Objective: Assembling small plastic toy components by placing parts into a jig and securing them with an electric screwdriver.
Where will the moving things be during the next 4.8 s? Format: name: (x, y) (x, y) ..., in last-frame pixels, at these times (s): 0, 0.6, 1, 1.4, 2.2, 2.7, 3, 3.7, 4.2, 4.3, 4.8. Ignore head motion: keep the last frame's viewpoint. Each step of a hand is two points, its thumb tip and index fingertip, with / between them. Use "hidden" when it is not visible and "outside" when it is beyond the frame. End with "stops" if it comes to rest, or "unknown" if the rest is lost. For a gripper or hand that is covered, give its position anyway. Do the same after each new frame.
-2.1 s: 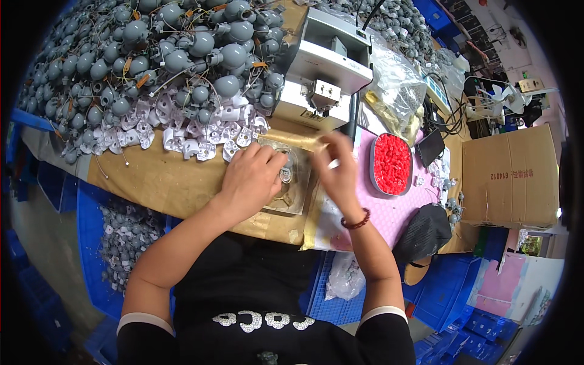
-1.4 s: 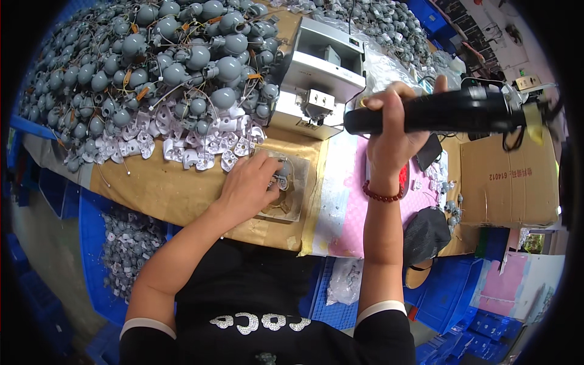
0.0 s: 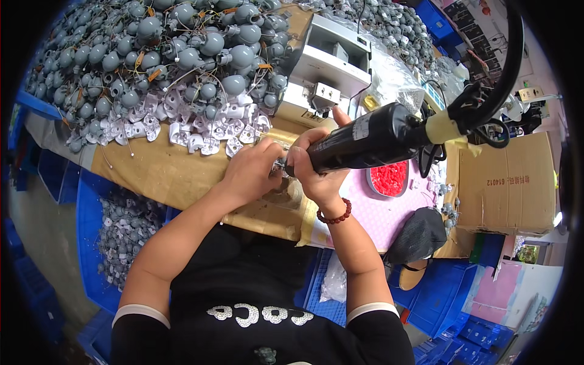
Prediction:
black electric screwdriver: (360, 143) (384, 115) (354, 126) stops
white plastic shell: hidden hidden hidden hidden (168, 150) (174, 170) (288, 177) (286, 171) (281, 167) stops
left hand: (278, 174)/(277, 158) (276, 173)/(280, 153) (277, 177)/(284, 159) (262, 181)/(271, 160) (177, 155)/(170, 141) (179, 190)/(179, 179) (282, 186)/(284, 178) (272, 179)/(278, 172) (261, 37)/(268, 22) outside outside
right hand: (291, 152)/(338, 106) (353, 121)/(368, 106) (296, 156)/(296, 153) (314, 133)/(307, 129) (384, 169)/(382, 166) (382, 169)/(383, 169) (383, 169)/(383, 165) (381, 167)/(382, 165) (383, 171)/(384, 170) (381, 170)/(383, 168) (300, 177)/(303, 171)

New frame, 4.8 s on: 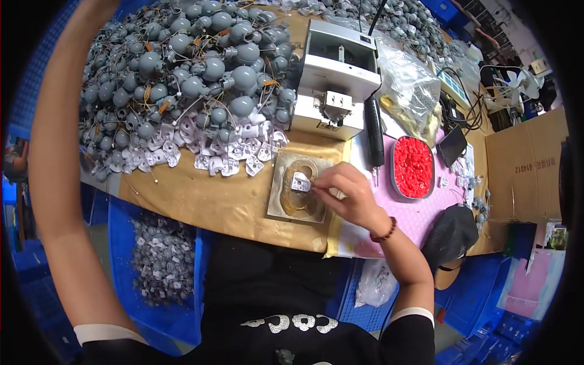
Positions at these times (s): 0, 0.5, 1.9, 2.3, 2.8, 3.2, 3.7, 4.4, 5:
black electric screwdriver: (374, 132) (374, 132) (374, 132) (374, 132) (374, 132) (374, 132) (374, 132) (433, 90) (379, 111)
small red plastic insert: (311, 186) (298, 184) hidden hidden hidden hidden hidden hidden hidden
gray corded toy limb: hidden (235, 280) (333, 179) (329, 167) (324, 171) (309, 174) stops
left hand: outside (250, 257)/(294, 242) (289, 205)/(298, 184) (290, 205)/(299, 185) (291, 205)/(299, 185) (290, 202)/(296, 190) (298, 189)/(302, 171) stops
right hand: (321, 190)/(323, 184) (326, 199)/(324, 174) (331, 189)/(329, 174) (324, 174)/(325, 158) (326, 175)/(318, 158) (306, 182)/(315, 174) (336, 154)/(343, 136) (384, 83)/(417, 50) (318, 137)/(350, 82)

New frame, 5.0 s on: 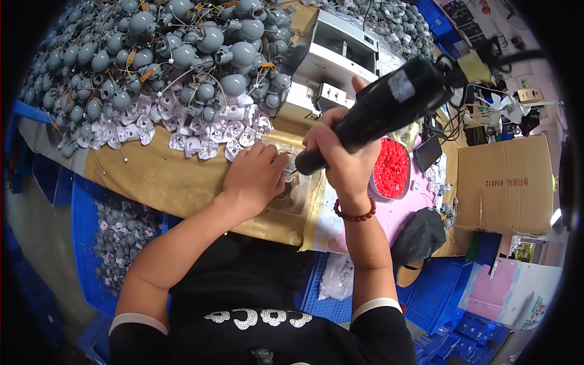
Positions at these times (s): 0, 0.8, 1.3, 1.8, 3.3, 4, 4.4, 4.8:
black electric screwdriver: (379, 111) (375, 156) (384, 118) (359, 129) stops
white plastic shell: hidden hidden hidden hidden (180, 142) (287, 175) stops
right hand: (316, 128)/(355, 78) (295, 164)/(332, 116) (341, 127)/(362, 104) (302, 161)/(303, 154) (382, 166)/(384, 163) (334, 172)/(329, 162) (290, 180)/(288, 170) (286, 183)/(284, 175)

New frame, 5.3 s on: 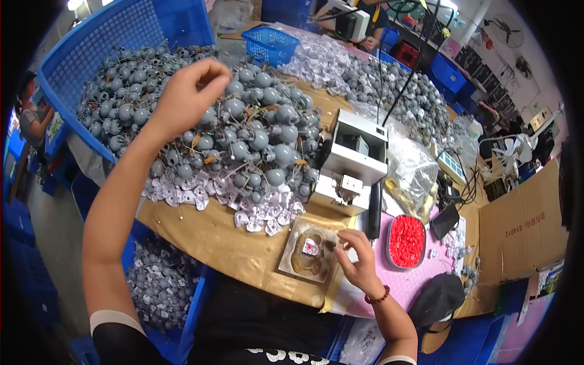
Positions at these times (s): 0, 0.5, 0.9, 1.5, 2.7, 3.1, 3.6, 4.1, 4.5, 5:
gray corded toy limb: hidden hidden (274, 67) (240, 35) (341, 131) (342, 247) (283, 271) (288, 271) (327, 257) (346, 244)
left hand: (225, 84)/(227, 81) (290, 87)/(285, 82) (277, 56)/(275, 63) (238, 18)/(229, 29) (321, 92)/(307, 90) (328, 257)/(353, 220) (290, 278)/(290, 260) (293, 277)/(295, 263) (303, 281)/(310, 249) (304, 282)/(309, 250)
right hand: (336, 252)/(339, 237) (359, 255)/(358, 251) (356, 260)/(354, 256) (336, 274)/(333, 269) (353, 264)/(351, 253) (364, 226)/(360, 196) (317, 259)/(313, 252) (316, 265)/(309, 248) (337, 270)/(330, 251) (339, 252)/(343, 239)

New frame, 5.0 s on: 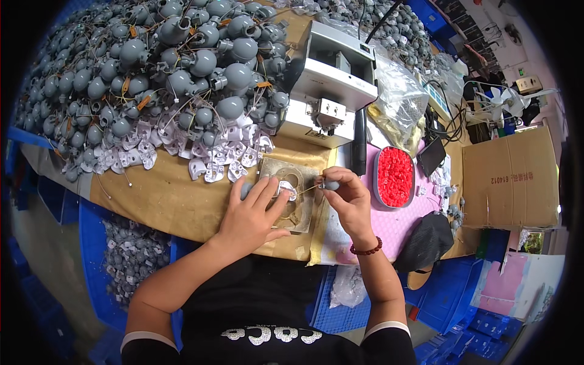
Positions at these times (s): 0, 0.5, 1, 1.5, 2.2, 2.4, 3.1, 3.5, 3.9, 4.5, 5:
black electric screwdriver: (360, 141) (360, 141) (360, 141) (360, 141) (444, 137) (418, 80) (390, 161) (383, 163) (375, 187) (366, 164) (358, 139)
gray corded toy limb: (329, 184) (322, 174) (293, 181) (292, 182) (293, 182) (293, 185) (292, 181) (292, 183) (292, 181) (287, 180) (291, 188)
left hand: (284, 234)/(284, 196) (283, 222)/(283, 194) (279, 215)/(279, 197) (281, 197)/(287, 179) (284, 199)/(286, 180) (286, 199)/(288, 180) (285, 197)/(288, 179) (284, 198)/(288, 180) (285, 201)/(287, 181) (281, 198)/(284, 178) (280, 201)/(286, 186)
right hand: (322, 195)/(325, 178) (318, 187)/(322, 165) (290, 193)/(297, 167) (356, 142)/(366, 123) (406, 118)/(440, 93) (365, 70)/(401, 46) (323, 160)/(367, 109) (312, 168)/(356, 117) (302, 194)/(330, 164) (304, 176)/(326, 151) (331, 168)/(342, 150)

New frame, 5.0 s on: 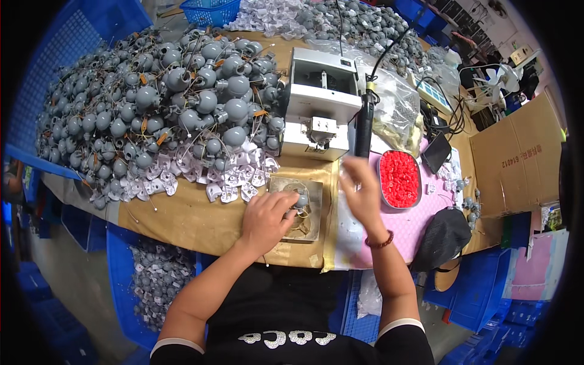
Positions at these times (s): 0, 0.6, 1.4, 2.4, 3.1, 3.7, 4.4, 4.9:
gray corded toy limb: (300, 200) (247, 241) hidden hidden hidden hidden hidden hidden
white plastic shell: hidden hidden (213, 201) (300, 208) (296, 205) stops
small red plastic insert: hidden hidden hidden hidden hidden (332, 209) (310, 206) (294, 205)
gray corded toy limb: hidden hidden hidden hidden (238, 83) (239, 140) (210, 244) (276, 253)
left hand: (293, 213)/(295, 199) (240, 257)/(247, 244) (217, 211)/(212, 195) (292, 214)/(297, 202) (257, 118)/(254, 108) (263, 94)/(267, 77) (229, 209)/(270, 184) (282, 228)/(294, 223)
right hand: (335, 178)/(343, 160) (339, 191)/(338, 183) (400, 183)/(400, 182) (401, 189)/(399, 188) (401, 186)/(399, 182) (334, 212)/(335, 204) (298, 214)/(297, 203) (311, 226)/(302, 216)

